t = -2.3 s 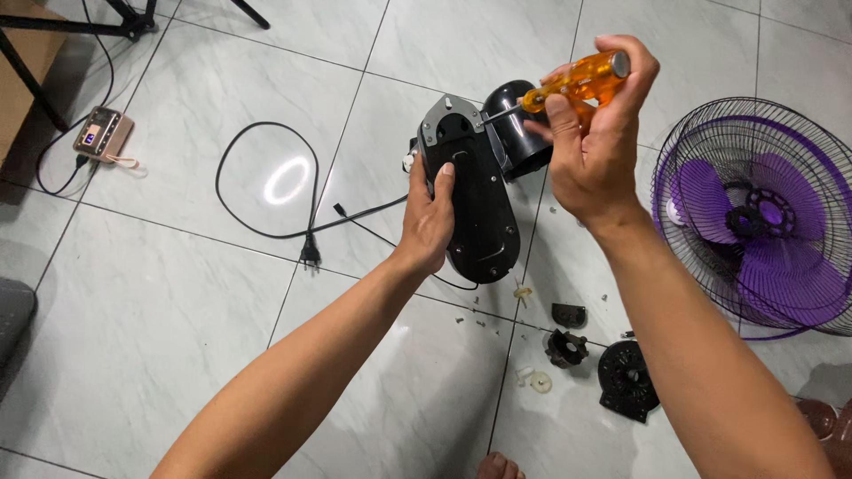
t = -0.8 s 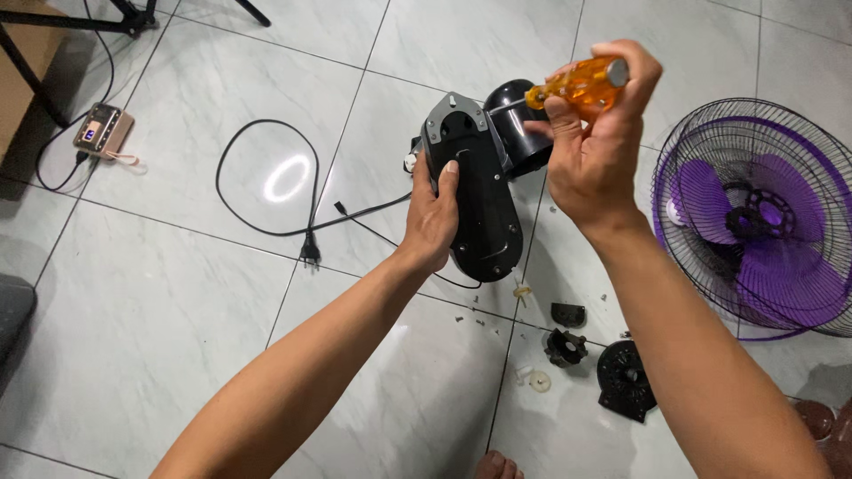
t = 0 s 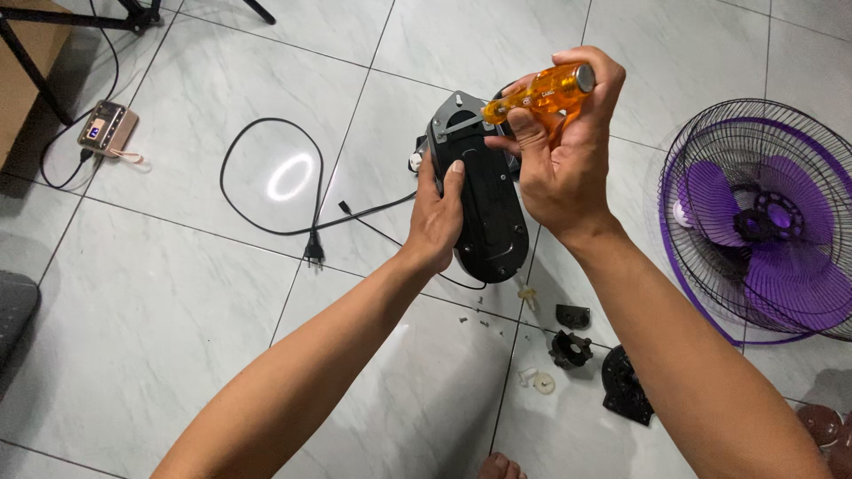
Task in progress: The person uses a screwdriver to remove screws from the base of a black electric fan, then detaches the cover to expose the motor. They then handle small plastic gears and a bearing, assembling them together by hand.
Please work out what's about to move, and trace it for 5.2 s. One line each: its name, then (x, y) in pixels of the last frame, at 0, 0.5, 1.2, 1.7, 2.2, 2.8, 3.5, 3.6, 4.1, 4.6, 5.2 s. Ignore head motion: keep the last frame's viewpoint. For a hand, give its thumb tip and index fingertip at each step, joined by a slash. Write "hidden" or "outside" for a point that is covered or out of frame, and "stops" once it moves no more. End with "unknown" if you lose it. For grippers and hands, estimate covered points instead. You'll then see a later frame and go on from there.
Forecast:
orange-handled screwdriver: (516, 105) (508, 112) (499, 114) (506, 107) (534, 157) (526, 166) (517, 167) (515, 170) (572, 144) (553, 195) (545, 230)
black fan base with motor and cord: (479, 189) (480, 190) (482, 192) (485, 182) (481, 184) (476, 182) (477, 183) (478, 183) (475, 186) (434, 188) (436, 205)
left hand: (456, 165)/(444, 140) (458, 164)/(450, 138) (463, 166)/(454, 135) (481, 199)/(445, 134) (469, 212)/(437, 141) (466, 209)/(431, 139) (469, 209)/(438, 138) (469, 209)/(439, 135) (463, 204)/(431, 143) (436, 194)/(412, 136) (426, 242)/(447, 184)
right hand: (511, 111)/(554, 73) (497, 118)/(549, 71) (485, 114)/(527, 86) (493, 112)/(534, 77) (543, 155)/(580, 124) (528, 174)/(564, 140) (503, 167)/(550, 142) (500, 168)/(548, 145) (616, 114)/(638, 94) (596, 160)/(572, 172) (554, 213)/(571, 209)

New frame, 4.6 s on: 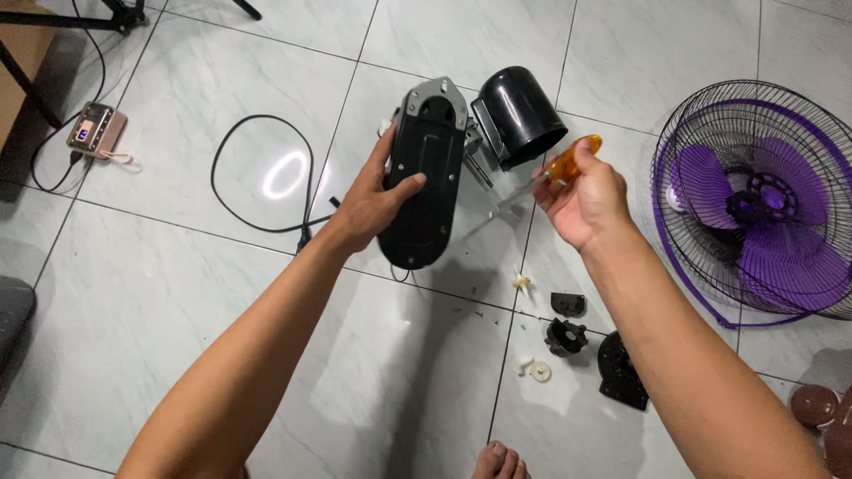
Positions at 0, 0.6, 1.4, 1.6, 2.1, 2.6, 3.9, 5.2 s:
orange-handled screwdriver: (543, 178) (537, 213) (541, 219) (542, 220) (548, 223) (560, 231) stops
black fan base with motor and cord: (425, 173) (428, 191) (427, 194) (426, 193) (424, 214) stops
black plastic gearbox housing: (566, 337) (566, 337) (566, 337) (566, 337) (566, 337) (566, 337) (640, 347) (626, 316)
left hand: (422, 181)/(397, 121) (415, 230)/(435, 170) (418, 224)/(429, 163) (426, 224)/(427, 158) (497, 269)/(509, 250) (522, 274)/(527, 262) (552, 336)/(559, 328) (563, 350)/(568, 311)
right hand: (586, 140)/(563, 153) (546, 196)/(563, 191) (557, 209)/(588, 212) (559, 207)/(590, 215) (571, 212)/(602, 225) (602, 254)/(629, 254) (618, 356)/(620, 351) (598, 335)/(600, 325)

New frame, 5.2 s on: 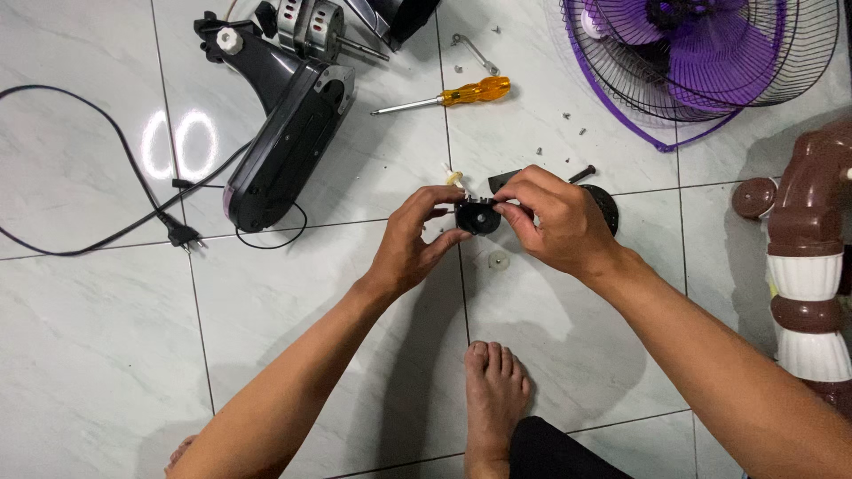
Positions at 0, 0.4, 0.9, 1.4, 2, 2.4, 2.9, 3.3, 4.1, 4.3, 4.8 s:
black plastic gearbox housing: (478, 217) (478, 218) (466, 208) (431, 182) (435, 185) (436, 187) (446, 179) (451, 178) (453, 168) (452, 162) (466, 158)
round white plastic gear: (498, 261) (498, 261) (498, 261) (498, 261) (498, 261) (494, 254) (487, 189) (467, 175) (475, 169) (485, 170) (529, 158)
left hand: (473, 238)/(466, 194) (473, 242)/(466, 193) (462, 232)/(457, 188) (431, 210)/(421, 169) (435, 213)/(430, 171) (436, 217)/(430, 175) (444, 208)/(436, 165) (453, 207)/(441, 164) (457, 202)/(442, 158) (458, 196)/(436, 150) (472, 196)/(448, 137)
right hand: (502, 211)/(501, 199) (498, 210)/(498, 200) (489, 202)/(488, 186) (491, 212)/(491, 193) (508, 281)/(500, 242) (503, 276)/(500, 248) (492, 216)/(501, 187) (465, 201)/(479, 171) (467, 198)/(483, 167) (482, 200)/(491, 166) (537, 195)/(551, 146)

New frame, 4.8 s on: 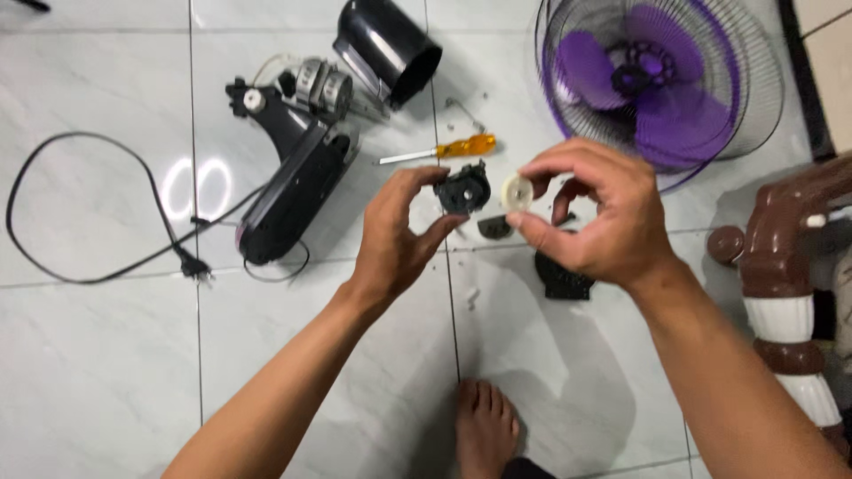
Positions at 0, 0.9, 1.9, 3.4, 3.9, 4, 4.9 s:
black plastic gearbox housing: (462, 190) (458, 167) (459, 161) (466, 123) (446, 148) (456, 150) (421, 188)
round white plastic gear: (516, 193) (512, 180) (526, 181) (512, 164) (524, 160) (524, 158) (481, 198)
left hand: (466, 219)/(445, 170) (461, 203)/(439, 152) (464, 205)/(443, 156) (485, 166)/(444, 132) (463, 184)/(434, 142) (469, 193)/(443, 146) (417, 209)/(415, 183)
right hand: (516, 213)/(526, 174) (513, 201)/(518, 162) (523, 203)/(534, 156) (508, 179)/(516, 152) (528, 179)/(528, 150) (529, 178)/(527, 149) (480, 213)/(482, 189)

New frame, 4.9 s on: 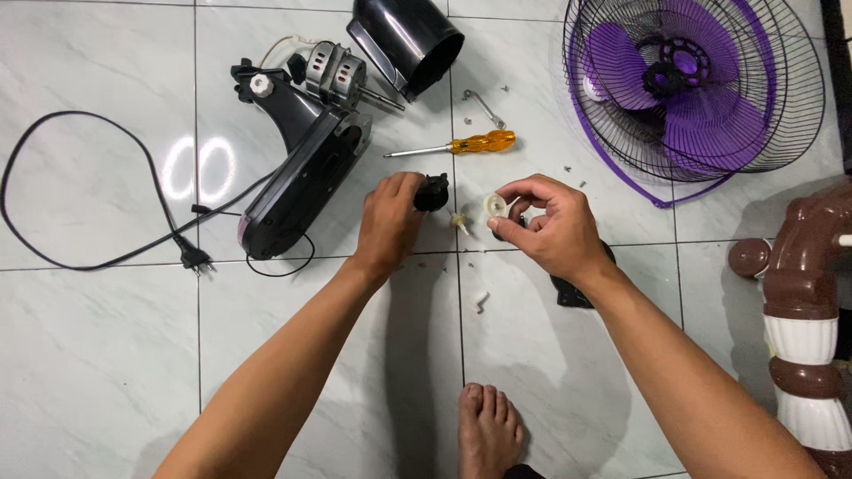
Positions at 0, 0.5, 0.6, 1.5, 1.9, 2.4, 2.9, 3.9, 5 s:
black plastic gearbox housing: (431, 193) (438, 199) (440, 202) (419, 202) (419, 202) (419, 202) (419, 202) (461, 182) (481, 177)
round white plastic gear: (495, 206) (506, 193) (510, 190) (514, 187) (542, 178) (550, 177) (530, 191) (491, 195) (492, 180)
left hand: (424, 210)/(424, 184) (421, 215)/(431, 189) (420, 215)/(432, 184) (502, 192)/(493, 201) (479, 169)/(491, 199) (458, 201)/(472, 149) (419, 234)/(434, 181) (449, 187)/(453, 173) (472, 185)/(472, 168)
right hand: (494, 223)/(497, 197) (504, 209)/(508, 183) (505, 208)/(509, 181) (511, 205)/(513, 175) (542, 199)/(544, 168) (547, 199)/(549, 170) (526, 210)/(528, 180) (490, 212)/(492, 181) (487, 200)/(494, 167)

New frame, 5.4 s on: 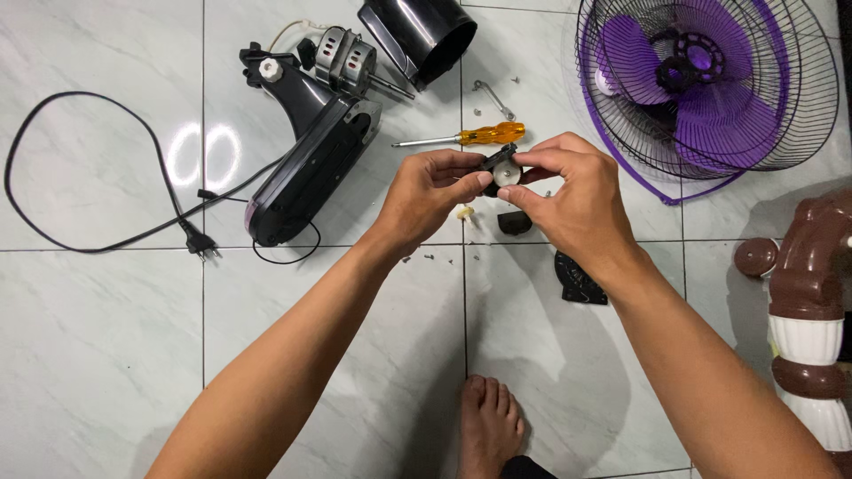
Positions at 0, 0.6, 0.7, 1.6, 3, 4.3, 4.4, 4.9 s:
black plastic gearbox housing: (501, 170) (503, 172) (502, 172) (506, 170) (520, 191) (536, 155) (536, 155) (525, 156)
round white plastic gear: (507, 173) (506, 173) (507, 174) (510, 177) (519, 197) hidden hidden hidden
small white plastic crank: (483, 294) (483, 294) (483, 294) (483, 294) hidden (504, 183) (503, 183) (497, 185)
left hand: (486, 178)/(482, 161) (488, 176)/(489, 159) (486, 174)/(491, 158) (487, 157)/(496, 163) (492, 311)/(488, 280) (498, 194)/(502, 182) (497, 195)/(501, 183) (499, 204)/(486, 177)
right hand: (501, 193)/(512, 156) (524, 171)/(525, 147) (521, 174)/(528, 137) (518, 202)/(518, 177) (521, 220)/(526, 199) (566, 158)/(535, 158) (567, 156)/(534, 158) (554, 163)/(534, 169)

